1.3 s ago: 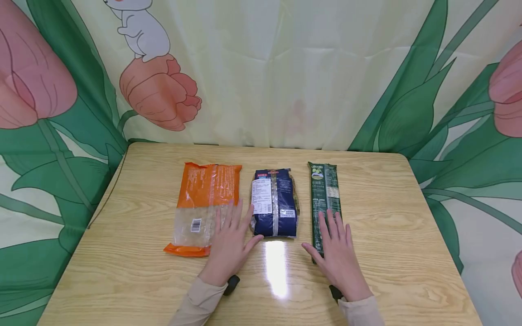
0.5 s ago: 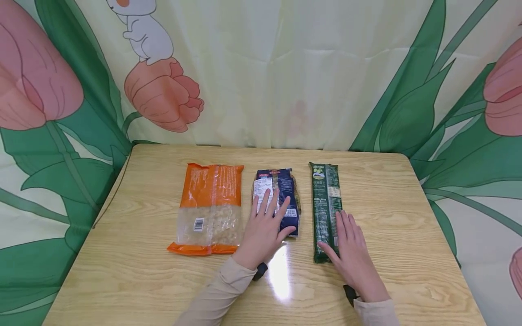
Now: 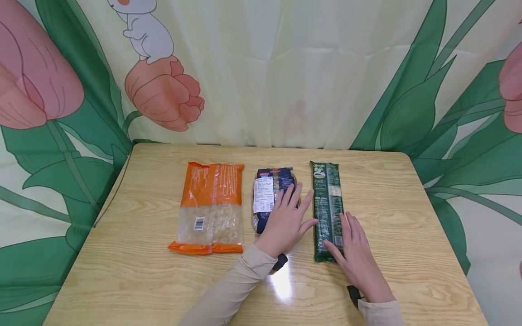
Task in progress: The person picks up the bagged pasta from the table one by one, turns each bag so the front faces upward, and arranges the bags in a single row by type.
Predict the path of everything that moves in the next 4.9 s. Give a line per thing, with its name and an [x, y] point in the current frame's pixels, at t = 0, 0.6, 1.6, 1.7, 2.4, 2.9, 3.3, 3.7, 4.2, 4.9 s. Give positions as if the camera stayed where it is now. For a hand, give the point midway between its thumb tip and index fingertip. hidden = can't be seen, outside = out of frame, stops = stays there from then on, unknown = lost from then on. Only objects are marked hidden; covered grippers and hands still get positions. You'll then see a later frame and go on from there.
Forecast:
left hand: [319, 205] [331, 186] [330, 166] [329, 164] [325, 164] [322, 168] [324, 169] [325, 166] [323, 160] [328, 157]
right hand: [336, 228] [341, 228] [351, 237] [351, 237] [348, 240] [348, 244] [350, 245] [351, 246] [344, 239] [339, 236]

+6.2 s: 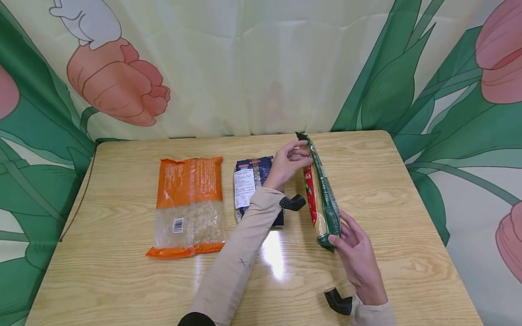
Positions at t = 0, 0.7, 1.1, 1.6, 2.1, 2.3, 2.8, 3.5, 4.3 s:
green spaghetti bag: [320, 192] [317, 192] [312, 190] [309, 187] [310, 190] [313, 191] [314, 192] [311, 190] [316, 187]
left hand: [313, 151] [306, 153] [302, 149] [299, 147] [301, 149] [302, 149] [299, 151] [297, 146] [301, 146]
right hand: [335, 224] [334, 226] [329, 224] [324, 220] [324, 223] [327, 223] [333, 225] [330, 218] [335, 211]

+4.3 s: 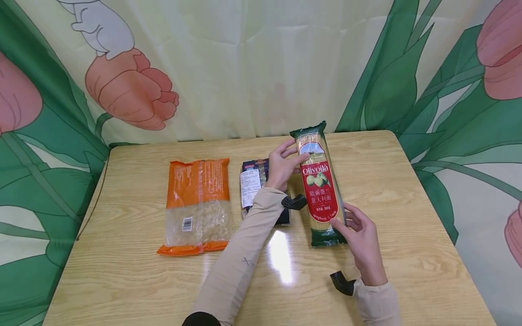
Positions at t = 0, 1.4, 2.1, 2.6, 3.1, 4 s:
left hand: [305, 146] [309, 161] [307, 159] [289, 158] [260, 157] [249, 163]
right hand: [340, 210] [343, 210] [332, 206] [312, 205] [297, 205] [285, 208]

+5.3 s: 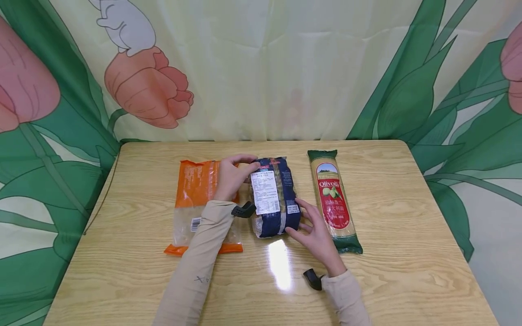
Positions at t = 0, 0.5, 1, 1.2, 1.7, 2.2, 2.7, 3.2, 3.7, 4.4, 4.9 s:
left hand: [261, 161] [258, 159] [257, 160] [259, 160] [261, 162] [264, 166] [264, 169] [262, 171] stops
right hand: [294, 214] [278, 220] [277, 221] [278, 220] [286, 216] [291, 211] [295, 210] [295, 211] [302, 213] [303, 215] [303, 217]

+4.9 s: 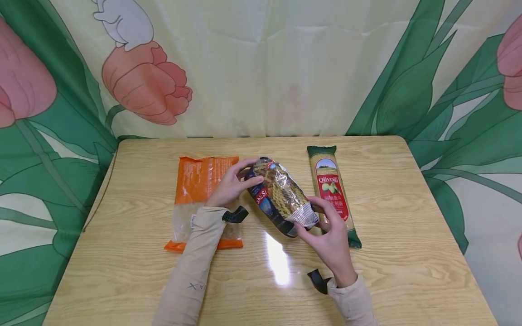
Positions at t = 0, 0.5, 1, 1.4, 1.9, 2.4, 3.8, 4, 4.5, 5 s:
left hand: [264, 169] [266, 171] [259, 177] [257, 175] [257, 170] [256, 163] [265, 161] [261, 158] [247, 161] [225, 162]
right hand: [303, 212] [312, 212] [317, 210] [316, 210] [309, 211] [305, 210] [298, 212] [301, 211] [292, 206] [271, 205]

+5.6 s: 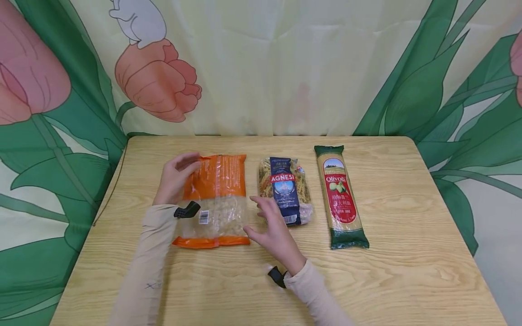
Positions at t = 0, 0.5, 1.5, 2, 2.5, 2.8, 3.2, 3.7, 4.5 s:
orange and clear pasta bag: [214, 201] [214, 201] [214, 201] [214, 201] [212, 199] [211, 199] [211, 195] [215, 192] [217, 189]
left hand: [200, 158] [194, 162] [190, 170] [190, 168] [192, 160] [193, 158] [195, 152] [198, 146] [207, 151]
right hand: [249, 214] [238, 219] [235, 223] [238, 224] [238, 228] [236, 228] [238, 223] [220, 230] [225, 221]

